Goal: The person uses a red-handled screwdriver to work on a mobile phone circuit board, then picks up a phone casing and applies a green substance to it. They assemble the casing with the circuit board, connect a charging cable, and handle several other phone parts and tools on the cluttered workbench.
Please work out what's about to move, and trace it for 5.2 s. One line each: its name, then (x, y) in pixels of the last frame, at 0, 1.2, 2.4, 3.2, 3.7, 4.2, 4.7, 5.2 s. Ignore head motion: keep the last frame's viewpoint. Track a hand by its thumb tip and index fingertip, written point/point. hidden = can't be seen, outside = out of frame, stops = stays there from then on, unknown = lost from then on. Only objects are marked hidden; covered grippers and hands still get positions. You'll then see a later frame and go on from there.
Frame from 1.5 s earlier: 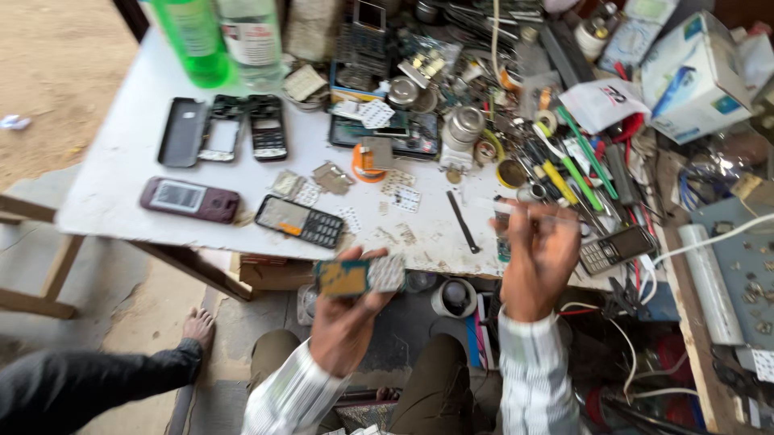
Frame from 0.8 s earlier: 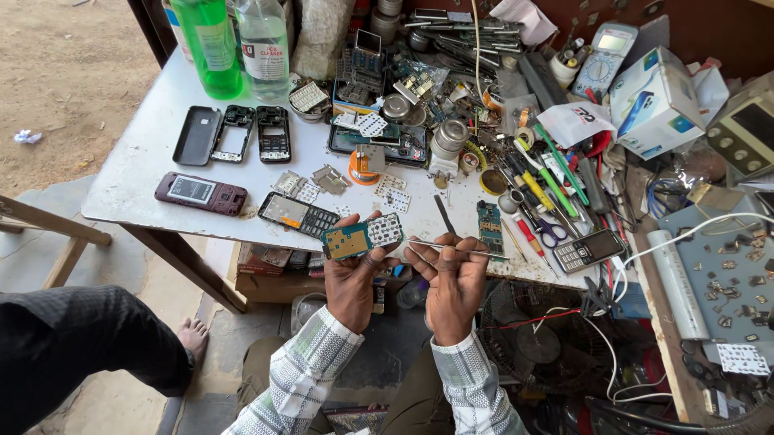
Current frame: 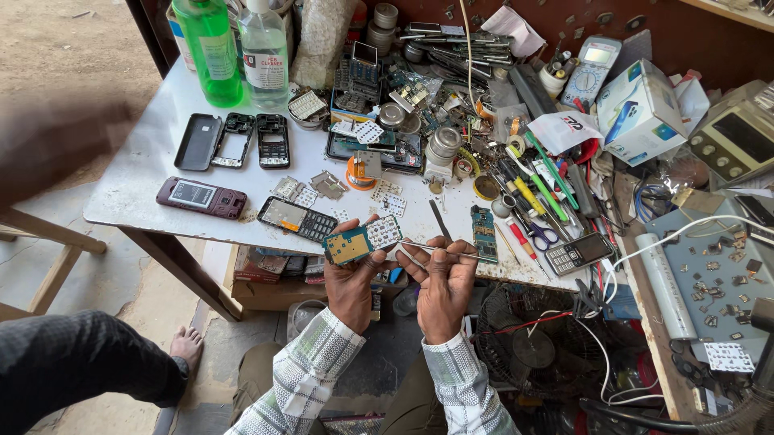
teal phone circuit board with white keypad sheet: (363, 239) (362, 240) (368, 235) (366, 236) (370, 238) (383, 232) stops
metal tweezers: (447, 253) (444, 247) (447, 236) (447, 235) (440, 223) (447, 220) stops
red-handled screwdriver: (521, 239) (521, 239) (521, 239) (521, 239) (521, 239) (543, 204) (460, 208) (460, 206)
left hand: (381, 252)/(358, 220) (380, 251)/(353, 223) (385, 243)/(360, 219) (384, 245)/(359, 221) (389, 249)/(363, 225) (401, 243)/(376, 219) stops
right hand: (439, 252)/(447, 246) (435, 245)/(442, 240) (440, 238)/(447, 230) (444, 238)/(449, 230) (442, 239)/(450, 231) (534, 213)/(533, 200) (442, 213)/(484, 178) (441, 215)/(481, 179)

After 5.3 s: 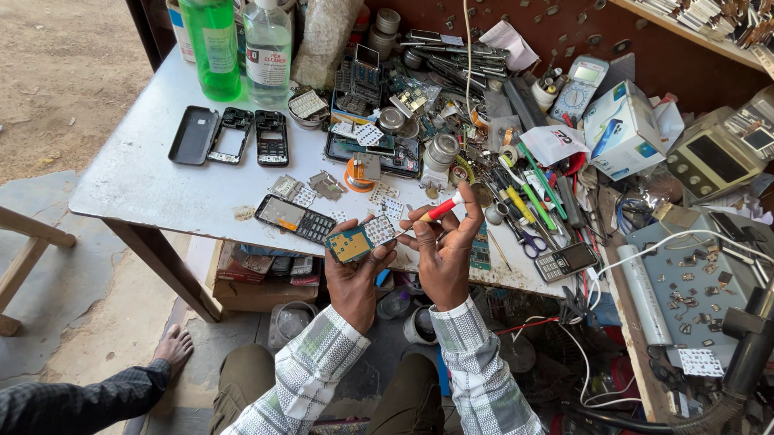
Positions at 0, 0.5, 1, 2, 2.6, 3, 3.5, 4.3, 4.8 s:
teal phone circuit board with white keypad sheet: (362, 238) (361, 239) (366, 239) (369, 242) (370, 247) (374, 250) (394, 274) (424, 347) (423, 357)
red-handled screwdriver: (438, 211) (425, 222) (434, 214) (431, 224) (425, 234) (491, 228) (515, 229) (543, 231) (543, 231)
black keypad front casing with orange strip: (295, 219) (295, 219) (295, 219) (295, 219) (295, 219) (295, 219) (295, 219) (310, 227) (317, 270)
left hand: (378, 250)/(355, 224) (381, 251)/(356, 224) (384, 250)/(360, 225) (387, 253)/(362, 226) (387, 258)/(364, 232) (390, 261)/(368, 233) (396, 293)/(396, 245) (326, 222)/(265, 245) (324, 266)/(283, 249)
right hand: (418, 221)/(461, 184) (397, 232)/(446, 199) (415, 226)/(455, 191) (426, 210)/(451, 204) (434, 219)/(452, 212) (490, 237)/(506, 229) (540, 215)/(554, 207) (447, 360)/(433, 344) (449, 371)/(432, 353)

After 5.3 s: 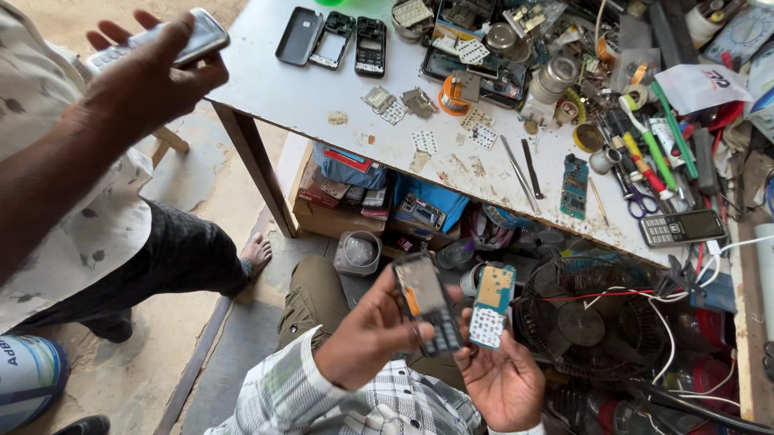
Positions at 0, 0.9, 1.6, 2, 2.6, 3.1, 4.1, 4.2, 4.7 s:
teal phone circuit board with white keypad sheet: (491, 306) (432, 300) (434, 301) (433, 300) (424, 302) (417, 300) (406, 323) (407, 329) (396, 308)
black keypad front casing with orange strip: (427, 304) (427, 302) (428, 303) (428, 301) (419, 303) (413, 301) (404, 323) (405, 329) (395, 311)
left hand: (428, 333)/(428, 263) (419, 342)/(422, 257) (424, 337)/(422, 259) (429, 335)/(428, 261) (423, 316)/(421, 263) (414, 305)/(412, 259) (406, 350)/(404, 265) (397, 355)/(402, 268) (375, 322)/(381, 277)
right hand: (510, 334)/(487, 303) (436, 338)/(465, 300) (433, 339)/(459, 301) (432, 340)/(456, 301) (422, 344)/(442, 302) (454, 322)/(456, 300) (422, 327)/(440, 292) (411, 320)/(420, 285) (428, 299)/(431, 288)

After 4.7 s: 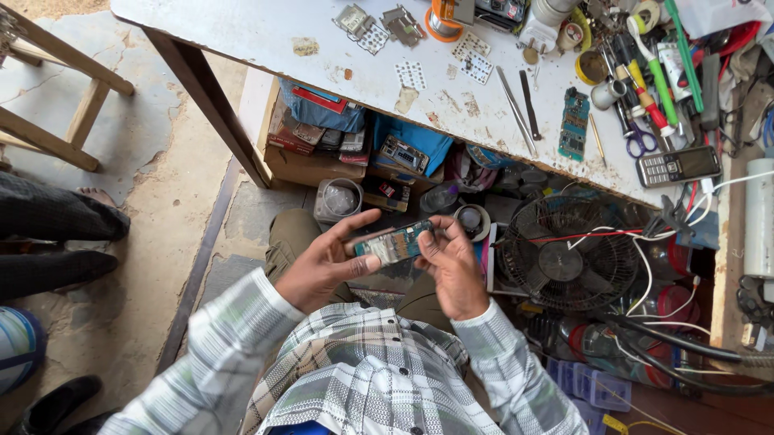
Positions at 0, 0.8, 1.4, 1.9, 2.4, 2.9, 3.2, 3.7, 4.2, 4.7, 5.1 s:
teal phone circuit board with white keypad sheet: (393, 245) (378, 248) (380, 248) (373, 238) (402, 245) (415, 264) (389, 254) (337, 234) (316, 214) (307, 205) (304, 205)
black keypad front casing with orange strip: (393, 248) (377, 249) (379, 249) (371, 239) (402, 246) (415, 264) (389, 254) (337, 234) (316, 214) (307, 205) (304, 205)
left hand: (372, 260)/(375, 214) (378, 248)/(382, 223) (382, 253)/(384, 222) (370, 239)/(367, 213) (378, 252)/(387, 236) (404, 289)/(409, 252) (398, 274)/(396, 241) (348, 246)/(333, 201) (318, 226)/(308, 178) (306, 215)/(298, 164) (303, 219)/(280, 153)
right hand: (426, 234)/(429, 223) (405, 253)/(408, 223) (402, 257)/(410, 231) (406, 263)/(418, 231) (439, 239)/(436, 222) (432, 244)/(426, 230) (410, 200)/(411, 166) outside outside outside outside

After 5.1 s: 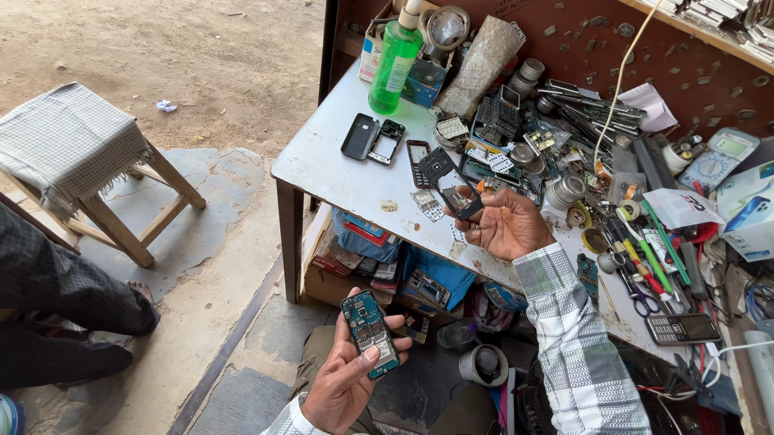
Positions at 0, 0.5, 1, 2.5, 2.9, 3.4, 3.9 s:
teal phone circuit board with white keypad sheet: (370, 334) (367, 330) (364, 331) (373, 340) (392, 312) (420, 359) (434, 342)
black keypad front casing with orange strip: (370, 334) (367, 330) (364, 331) (373, 340) (392, 312) (420, 359) (434, 342)
black phone inner frame: (451, 184) (443, 197) (413, 212) (415, 219) stops
black phone inner frame with white end: (386, 141) (386, 141) (386, 141) (490, 178) (434, 350) (454, 418) (496, 414)
left hand: (373, 346)/(354, 288) (373, 342)/(351, 286) (368, 341)/(346, 288) (381, 350)/(357, 295) (400, 343)/(380, 278) (425, 390)/(415, 314) (444, 375)/(416, 296)
right hand: (489, 198)/(464, 189) (478, 221)/(464, 194) (424, 234)/(432, 192) (528, 200)/(507, 193) (472, 388)/(457, 369) (504, 421)/(460, 397) (524, 424)/(496, 398)

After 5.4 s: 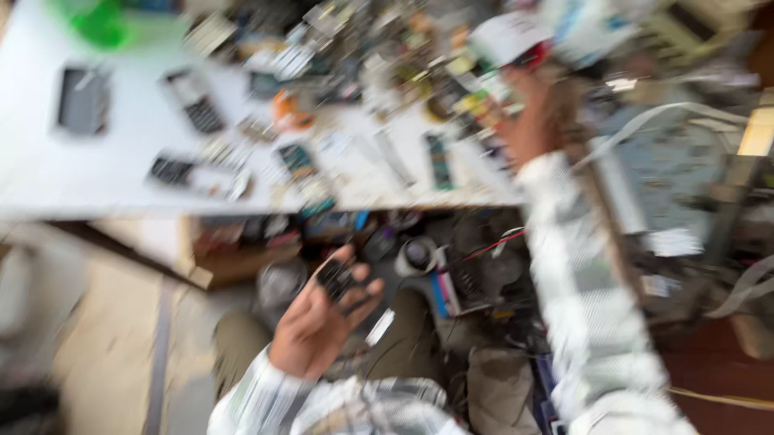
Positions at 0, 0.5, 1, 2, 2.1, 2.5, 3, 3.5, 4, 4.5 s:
black phone inner frame with white end: (354, 300) (318, 314) (292, 318) (289, 329) (298, 332) (289, 328) (286, 329) (277, 332) (278, 331) (249, 326)
dark green toothbrush: hidden hidden (365, 318) (358, 302) (326, 321) (316, 322) (319, 315) (302, 324) (302, 316) (338, 326)
left hand: (318, 293)/(344, 255) (280, 315)/(301, 274) (262, 332)/(269, 285) (247, 338)/(267, 288) (254, 338)/(275, 288) (252, 344)/(274, 287) (246, 339)/(265, 285) (236, 346)/(254, 291) (237, 342)/(252, 291) (215, 346)/(224, 288)
right hand: (500, 98)/(497, 82) (485, 125)/(483, 110) (362, 324)/(350, 304) (357, 319)/(350, 306) (337, 323)/(329, 308) (321, 327)/(308, 311) (320, 325)/(304, 309) (311, 334)/(293, 323) (309, 324)/(293, 308) (339, 338)/(327, 322)

